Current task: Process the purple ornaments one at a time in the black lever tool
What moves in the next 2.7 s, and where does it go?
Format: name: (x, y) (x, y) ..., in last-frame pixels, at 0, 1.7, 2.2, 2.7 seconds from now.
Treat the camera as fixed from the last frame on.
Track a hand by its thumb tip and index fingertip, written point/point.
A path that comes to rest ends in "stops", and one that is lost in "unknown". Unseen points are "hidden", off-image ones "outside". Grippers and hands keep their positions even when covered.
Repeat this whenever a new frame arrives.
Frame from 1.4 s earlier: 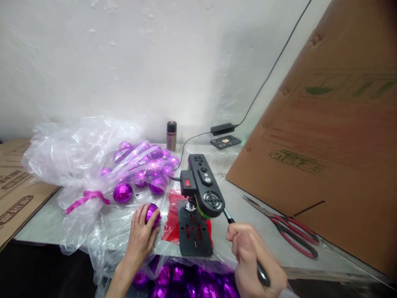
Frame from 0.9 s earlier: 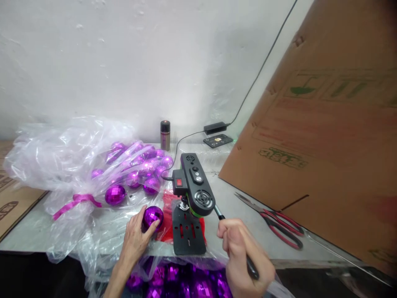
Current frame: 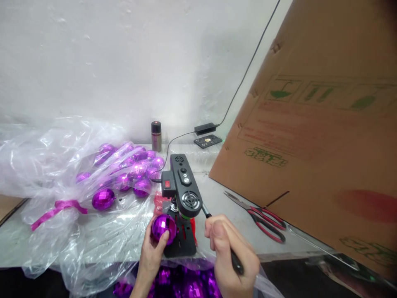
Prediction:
purple faceted ball ornament: (164, 229) (181, 228) stops
left hand: (164, 228)/(158, 216) (185, 239)/(174, 215) stops

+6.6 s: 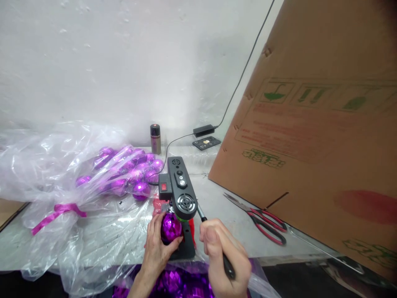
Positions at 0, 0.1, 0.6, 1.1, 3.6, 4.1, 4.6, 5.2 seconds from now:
left hand: (174, 234)/(165, 213) (175, 234)/(165, 213) (178, 238)/(169, 214) (168, 231)/(160, 212) (185, 240)/(175, 215) stops

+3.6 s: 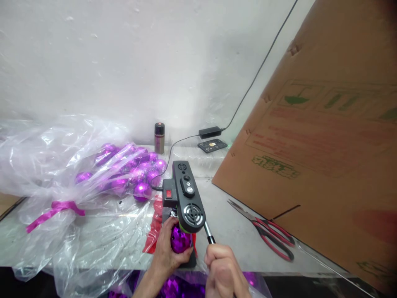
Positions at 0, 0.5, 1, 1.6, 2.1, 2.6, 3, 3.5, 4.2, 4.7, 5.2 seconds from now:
black press lever handle: hidden (218, 260) (218, 261) (227, 257) (224, 265) (222, 265) (220, 266) (227, 262) stops
purple faceted ball ornament: (142, 192) (142, 192) (142, 192) (142, 192) (142, 192) (142, 192) (146, 188) (134, 228) (143, 242) (152, 241) (164, 240)

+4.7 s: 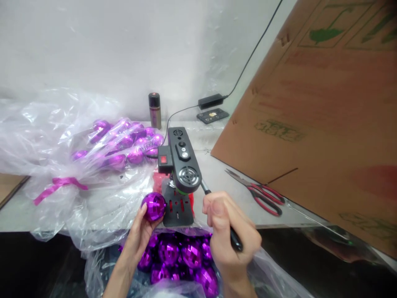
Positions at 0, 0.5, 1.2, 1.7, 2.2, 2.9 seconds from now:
black press lever handle: (221, 214) (221, 215) (221, 216) (214, 218) stops
purple faceted ball ornament: (153, 207) (165, 206) (178, 204) stops
right hand: (211, 204)/(210, 229) (214, 200)/(210, 227) (214, 203)/(208, 227) (215, 209)/(208, 237) (215, 213)/(205, 235) (216, 215)/(205, 235)

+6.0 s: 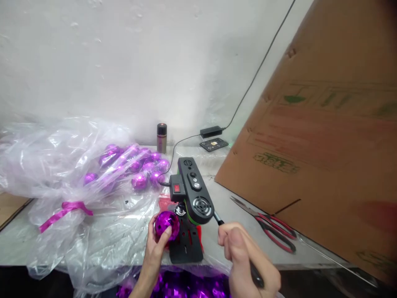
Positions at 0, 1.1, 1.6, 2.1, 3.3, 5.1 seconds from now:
black press lever handle: (236, 247) (231, 249) (229, 248) (227, 247) (221, 249) hidden
purple faceted ball ornament: (167, 226) (187, 233) (187, 231) (187, 231) (187, 232) hidden
left hand: (165, 224)/(159, 214) (189, 243)/(176, 218) (189, 243)/(178, 219) (189, 243)/(178, 220) (188, 243)/(178, 219) (140, 191)/(136, 184)
right hand: (230, 230)/(223, 257) (229, 242)/(224, 272) unknown

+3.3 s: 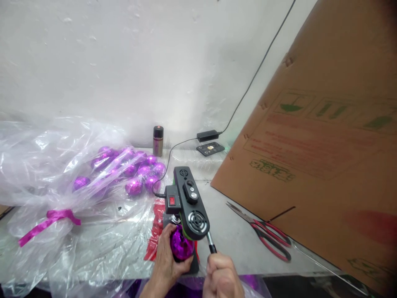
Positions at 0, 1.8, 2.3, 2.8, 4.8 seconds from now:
purple faceted ball ornament: (133, 188) (133, 188) (133, 211) (149, 251) (182, 244)
left hand: (183, 252)/(173, 227) (134, 196)/(130, 189) (133, 203)/(131, 199) (149, 245)/(138, 230) (184, 253)/(175, 227)

